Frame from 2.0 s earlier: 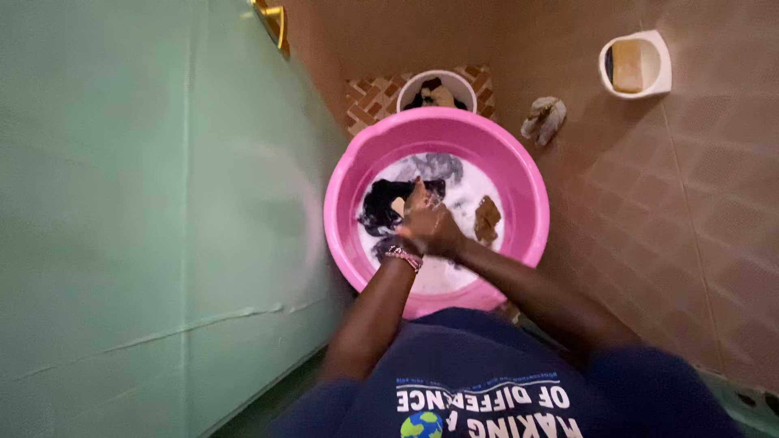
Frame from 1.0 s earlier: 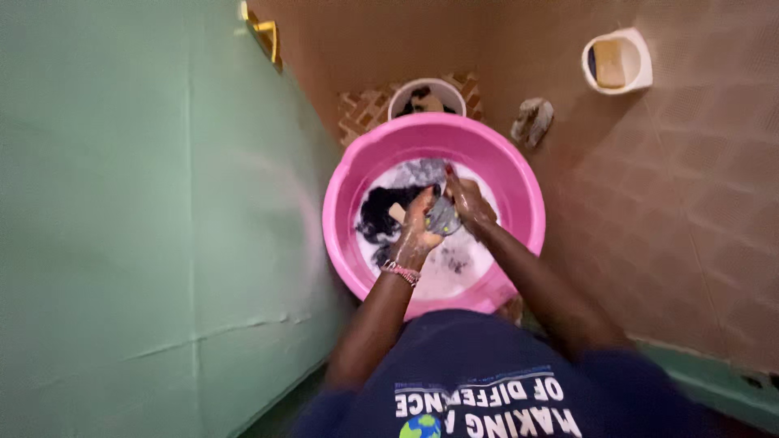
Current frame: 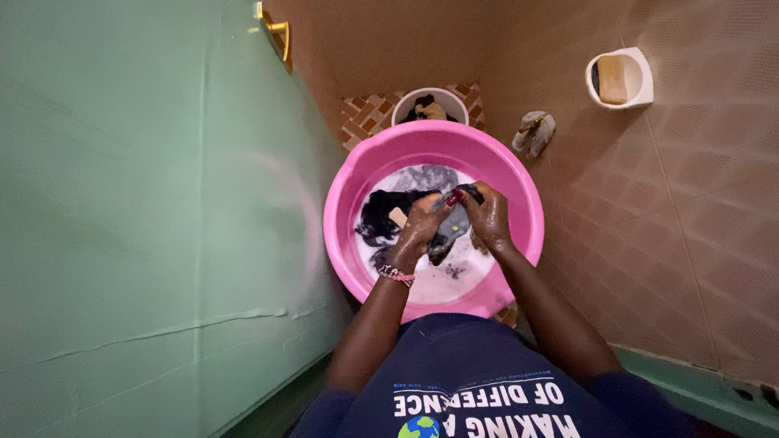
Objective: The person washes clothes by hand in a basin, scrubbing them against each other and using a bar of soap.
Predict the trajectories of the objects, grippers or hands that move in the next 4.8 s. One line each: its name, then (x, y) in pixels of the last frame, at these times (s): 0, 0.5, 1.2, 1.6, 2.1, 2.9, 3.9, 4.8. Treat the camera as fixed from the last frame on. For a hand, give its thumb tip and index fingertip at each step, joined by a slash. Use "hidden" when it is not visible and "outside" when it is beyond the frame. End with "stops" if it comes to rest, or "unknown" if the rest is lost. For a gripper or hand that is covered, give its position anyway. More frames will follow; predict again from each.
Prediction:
gray patterned sock: (452, 226) (456, 221) (447, 245) (448, 247) hidden hidden (444, 218) hidden
left hand: (454, 203)/(455, 206) (443, 198)/(449, 205) (432, 199)/(444, 205) (432, 198)/(442, 202) (432, 197)/(439, 198) (441, 208)/(446, 205) (434, 209)/(444, 191) (422, 216)/(436, 218)
right hand: (458, 194)/(461, 197) (461, 193)/(455, 201) (424, 214)/(430, 214) (420, 220)/(422, 217) (415, 233)/(426, 237) (422, 237)/(429, 230) (462, 206)/(465, 203) (407, 231)/(409, 231)

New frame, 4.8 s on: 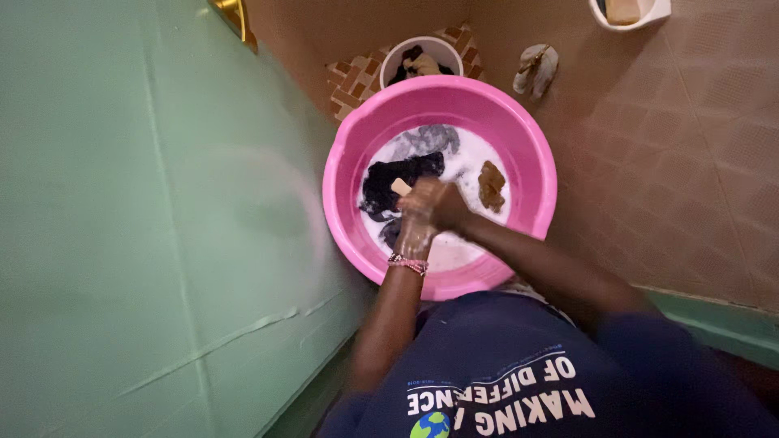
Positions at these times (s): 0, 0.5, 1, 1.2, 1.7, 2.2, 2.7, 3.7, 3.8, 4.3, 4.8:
gray patterned sock: hidden hidden (453, 234) (455, 228) (460, 216) (456, 215) (455, 220) (452, 230) (457, 217) (422, 224) (437, 196)
left hand: (416, 186)/(432, 186) (426, 199)/(437, 204) (437, 212)/(445, 220) (430, 215)/(439, 220) (432, 210)/(439, 214) (437, 219)/(441, 223) (436, 204)/(443, 205) (430, 219)/(432, 219) (431, 213)/(435, 211) (422, 177)/(433, 173) (432, 173)/(443, 168)
right hand: (402, 208)/(404, 208) (410, 226)/(412, 225) (433, 221)/(435, 220) (424, 246)/(427, 244) (465, 214)/(468, 217) (450, 207)/(454, 210) (428, 215)/(432, 215) (454, 220)/(460, 223) (454, 203)/(458, 207) (408, 194)/(420, 195) (417, 177)/(431, 178)

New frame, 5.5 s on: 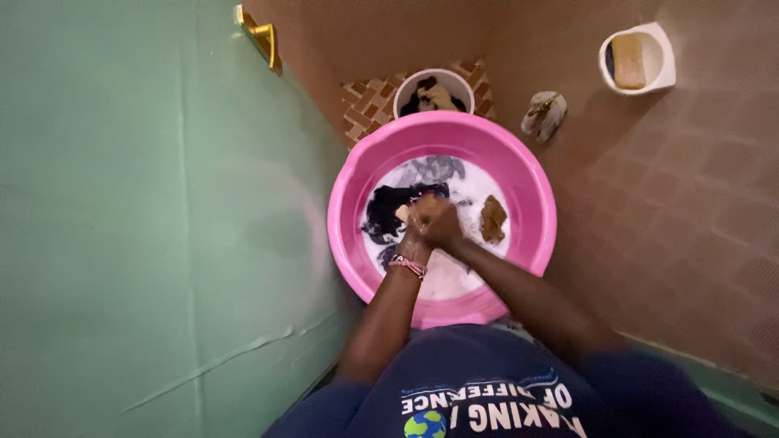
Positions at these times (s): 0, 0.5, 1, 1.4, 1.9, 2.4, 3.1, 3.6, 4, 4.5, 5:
gray patterned sock: (437, 221) (443, 220) (436, 197) (440, 192) (444, 195) (440, 226) (430, 219) (437, 205) stops
left hand: (427, 198)/(438, 195) (429, 198)/(442, 195) (394, 182)/(399, 190) (423, 184)/(430, 179) (424, 199)/(430, 174) (434, 199)/(446, 193) (421, 188)/(433, 185) (421, 184)/(432, 183) (432, 192)/(433, 182) (438, 197)/(430, 186) (425, 189)/(429, 185)
right hand: (410, 214)/(419, 212) (434, 187)/(436, 185) (467, 181)/(458, 176) (448, 194)/(448, 179) (464, 178)/(470, 157) (413, 204)/(416, 204) (401, 192)/(412, 199) (434, 169)/(438, 183) (432, 208)/(440, 183) (446, 198)/(443, 194) (442, 201)/(444, 199)

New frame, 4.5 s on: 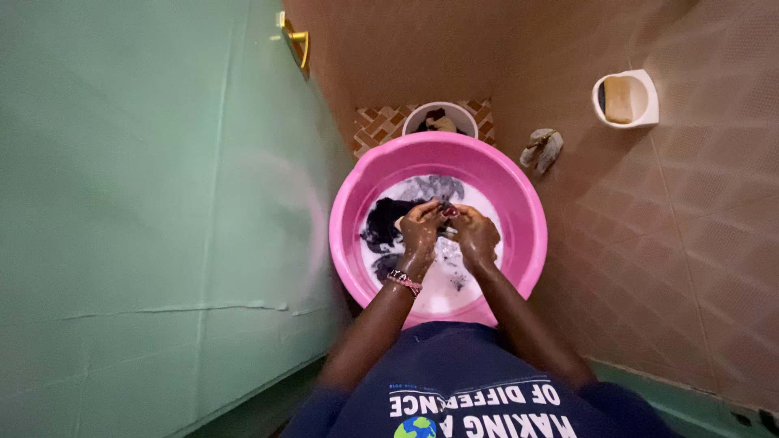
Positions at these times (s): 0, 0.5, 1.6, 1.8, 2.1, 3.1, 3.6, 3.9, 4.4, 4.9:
gray patterned sock: (447, 219) (444, 218) (465, 219) (456, 224) (448, 229) (444, 231) (451, 226) (456, 235) (440, 229) (461, 237)
left hand: (444, 212)/(436, 202) (431, 205)/(435, 201) (452, 206)/(445, 202) (458, 214)/(457, 217) (436, 211)/(434, 214) (451, 227)/(442, 214) (459, 218)/(449, 226) (462, 235)/(457, 239) (429, 223)/(427, 222) (459, 235)/(462, 239)
right hand: (452, 213)/(449, 209) (447, 215)/(449, 214) (478, 213)/(480, 210) (466, 217)/(469, 215) (458, 221)/(465, 218) (452, 234)/(455, 226) (448, 233)/(457, 226) (472, 227)/(473, 220) (448, 226)/(452, 220) (473, 227)/(474, 217)

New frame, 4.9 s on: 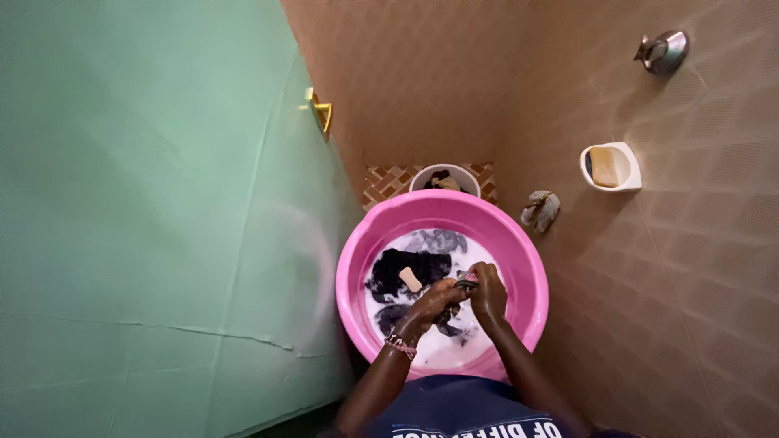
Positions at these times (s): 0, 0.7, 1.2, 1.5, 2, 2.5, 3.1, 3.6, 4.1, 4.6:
left hand: (459, 289)/(461, 293) (442, 285)/(440, 284) (446, 297)/(450, 294) (453, 303)/(453, 311) (420, 274)/(421, 284) (416, 262)/(421, 262) (441, 275)/(448, 280) (441, 275)/(435, 266) (442, 278)/(444, 277) (434, 279)/(440, 278)
right hand: (471, 281)/(472, 272) (464, 284)/(462, 260) (466, 272)/(463, 266) (472, 269)/(458, 265) (486, 268)/(476, 271) (484, 265)/(483, 260) (454, 287)/(457, 283) (452, 283)/(454, 277) (450, 289)/(450, 283) (473, 280)/(470, 279)

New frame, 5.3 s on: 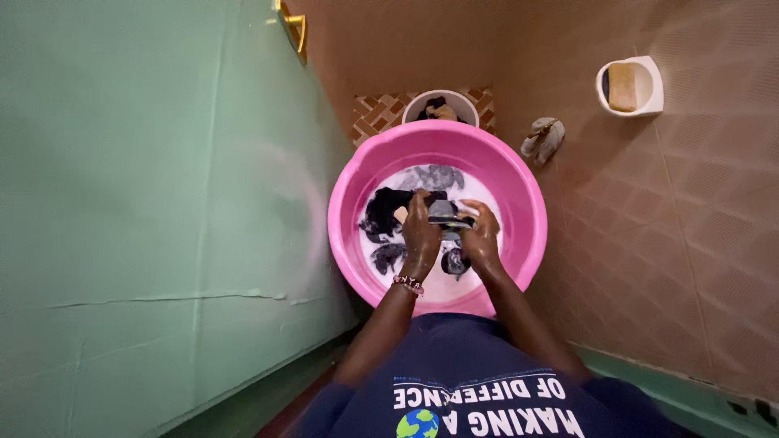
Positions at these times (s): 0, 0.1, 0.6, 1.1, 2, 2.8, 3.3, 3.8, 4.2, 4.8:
gray patterned sock: (449, 224) (445, 223) (464, 222) (462, 234) (465, 224) (446, 254) (439, 266) (444, 267) (429, 263) (435, 262)
left hand: (432, 209)/(427, 197) (427, 217)/(421, 196) (462, 232)/(453, 217) (443, 237)/(456, 225) (429, 221)/(426, 232) (419, 246)/(431, 255) (420, 261)/(429, 268) (423, 261)/(431, 267) (427, 257)/(434, 262) (422, 268)/(425, 274)
right hand: (463, 232)/(463, 204) (459, 236)/(454, 213) (475, 222)/(471, 194) (469, 216)/(464, 203) (514, 197)/(500, 205) (409, 258)/(421, 269) (450, 241)/(452, 256) (431, 258)/(436, 266) (428, 251)/(432, 255) (439, 266)/(441, 267)

